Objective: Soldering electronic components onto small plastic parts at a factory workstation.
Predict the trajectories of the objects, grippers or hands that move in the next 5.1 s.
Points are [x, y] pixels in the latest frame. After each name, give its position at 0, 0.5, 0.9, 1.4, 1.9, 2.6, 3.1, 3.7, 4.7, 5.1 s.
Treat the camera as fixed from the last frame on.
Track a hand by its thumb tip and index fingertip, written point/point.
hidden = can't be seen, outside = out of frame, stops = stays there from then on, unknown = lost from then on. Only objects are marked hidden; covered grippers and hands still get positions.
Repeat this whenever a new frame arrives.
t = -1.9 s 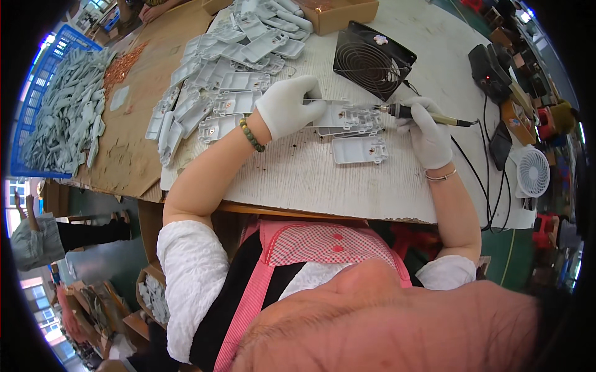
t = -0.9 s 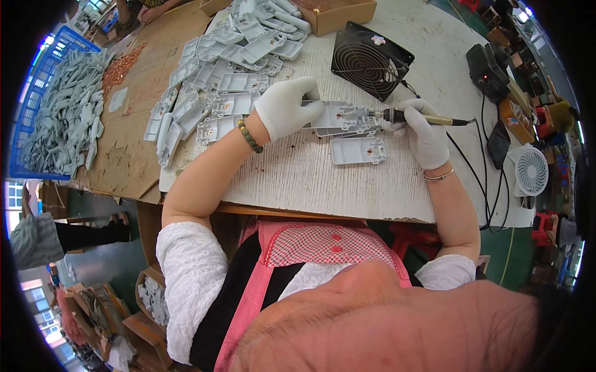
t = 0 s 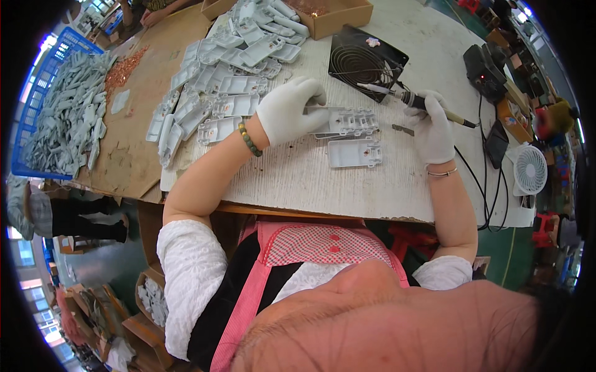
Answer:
soldering iron: [421, 103] [426, 98] [420, 94] [416, 97] [414, 94] [414, 106] [413, 107] [418, 107] [406, 115] [405, 114]
grey plastic housing: [343, 120] [351, 131] [311, 143] [194, 187] hidden hidden hidden hidden hidden hidden
grey plastic housing: [346, 131] [355, 139] [317, 149] [200, 189] hidden hidden hidden hidden hidden hidden
grey plastic housing: [355, 153] [355, 153] [319, 162] [205, 195] hidden hidden hidden hidden hidden hidden
grey plastic housing: hidden hidden hidden hidden hidden hidden hidden [303, 85] [328, 107] [327, 108]
left hand: [325, 114]/[317, 101] [345, 162]/[364, 124] [308, 177]/[321, 137] [206, 208]/[196, 183] [157, 180]/[135, 160] [189, 118]/[181, 102] [250, 76]/[261, 65] [287, 78]/[306, 68] [308, 104]/[317, 102] [306, 102]/[318, 102]
right hand: [429, 98]/[419, 96] [436, 94]/[423, 89] [433, 92]/[420, 88] [429, 93]/[418, 88] [428, 93]/[417, 89] [421, 98]/[410, 95] [419, 101]/[408, 97] [421, 100]/[410, 97] [400, 109]/[392, 107] [400, 109]/[392, 107]

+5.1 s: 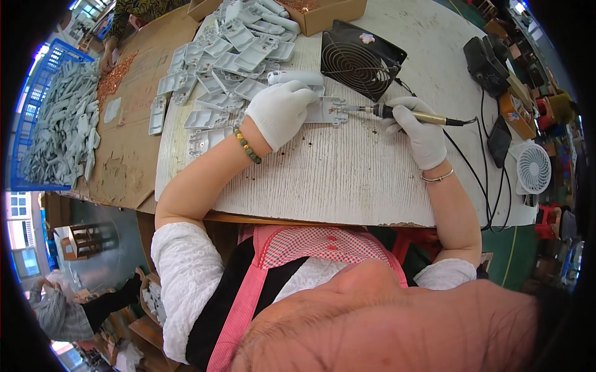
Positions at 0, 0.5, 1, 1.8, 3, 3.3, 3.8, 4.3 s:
grey plastic housing: [321, 111] [322, 110] [322, 111] [321, 111] [340, 139] stops
grey plastic housing: hidden hidden hidden hidden [288, 83] [320, 107] [324, 113] [324, 115]
right hand: [399, 108]/[391, 105] [397, 112]/[388, 109] [394, 114]/[388, 110] [396, 112]/[387, 110] [406, 99]/[397, 96] [412, 100]/[403, 98] [397, 108]/[390, 107] [398, 110]/[390, 109]

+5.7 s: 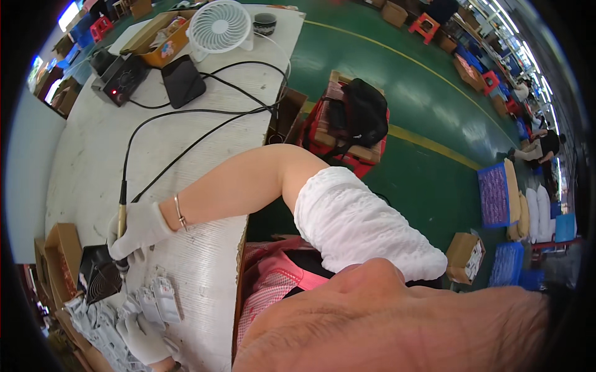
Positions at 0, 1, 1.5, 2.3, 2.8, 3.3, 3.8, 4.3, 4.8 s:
soldering iron: [122, 234] [111, 230] [111, 229] [112, 223] [113, 219] [113, 222] [126, 227] [133, 227] [136, 226]
grey plastic housing: [148, 305] hidden hidden hidden hidden hidden [163, 302] stops
grey plastic housing: hidden hidden hidden hidden hidden hidden [143, 318] [143, 301] [142, 298]
left hand: [138, 318]/[135, 316] [141, 281]/[132, 275] [152, 272]/[144, 264] [177, 248]/[173, 241] [192, 228]/[191, 221] [208, 193]/[208, 187] [139, 327]/[134, 320] [156, 312]/[150, 311] [155, 309]/[150, 307]
right hand: [118, 257]/[121, 257] [108, 263]/[114, 259] [110, 256]/[115, 253] [111, 252]/[115, 248] [111, 250]/[115, 250] [110, 252]/[114, 250] [116, 237]/[122, 244] [127, 233]/[129, 234] [132, 236]/[133, 236]

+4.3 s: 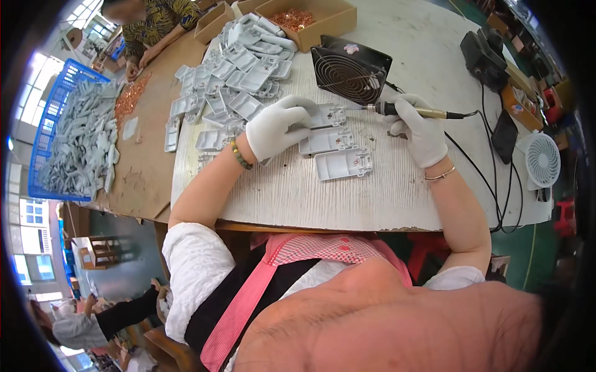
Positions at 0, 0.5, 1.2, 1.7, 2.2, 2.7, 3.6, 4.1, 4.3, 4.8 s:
left hand: [307, 133]/[308, 125] [313, 131]/[313, 126] [313, 129]/[312, 125] [311, 128]/[311, 124] [273, 97]/[271, 77] [260, 94]/[254, 86] [311, 135]/[306, 128] stops

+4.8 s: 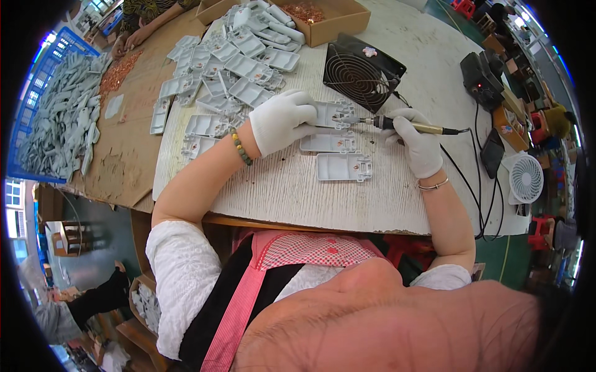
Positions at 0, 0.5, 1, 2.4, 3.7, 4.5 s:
soldering iron: [405, 126] [413, 118] [414, 119] [406, 125] [406, 126] [416, 116]
grey plastic housing: [329, 114] [335, 128] stops
left hand: [310, 129]/[307, 122] [314, 133]/[317, 128] [249, 75]/[247, 68] [315, 134]/[306, 127] [316, 135]/[307, 128] [322, 139]/[319, 118]
right hand: [398, 120]/[390, 117] [411, 112]/[401, 108] [413, 112]/[404, 108] [403, 118]/[394, 116] [401, 120]/[392, 119] [424, 112]/[413, 107]

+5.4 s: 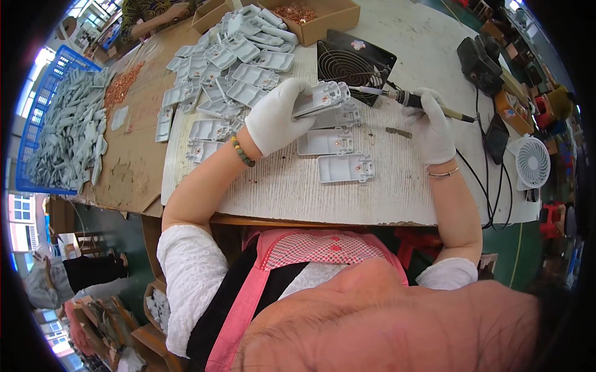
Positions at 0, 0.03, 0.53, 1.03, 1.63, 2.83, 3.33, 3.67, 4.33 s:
soldering iron: [417, 101] [417, 102] [418, 100] [422, 100] [425, 98] [417, 90] [411, 102] [406, 106] [410, 108]
grey plastic housing: [346, 168] [346, 168] [346, 168] [346, 168] [346, 168] [158, 209] hidden hidden hidden
grey plastic housing: [325, 142] [325, 142] [325, 142] [325, 142] [346, 160] [154, 209] hidden hidden hidden
grey plastic housing: [333, 117] [333, 117] [334, 118] [329, 129] [348, 148] [155, 202] hidden hidden hidden
grey plastic housing: [322, 103] [323, 104] [329, 114] [328, 123] [347, 144] [153, 199] hidden hidden hidden
grey plastic housing: [318, 98] [318, 99] [326, 109] [325, 118] [346, 141] [152, 193] hidden hidden hidden
left hand: [309, 119]/[309, 94] [310, 119]/[310, 93] [316, 127]/[318, 93] [313, 136]/[324, 104] [341, 189]/[359, 133] [170, 207]/[152, 188] [185, 189]/[170, 165] [236, 143]/[238, 115] [259, 55]/[259, 46]
right hand: [425, 97]/[414, 94] [426, 97]/[415, 93] [427, 96]/[416, 92] [432, 95]/[419, 91] [435, 93]/[423, 88] [430, 88]/[416, 82] [418, 96]/[407, 90] [413, 97]/[402, 95] [410, 100]/[400, 97]

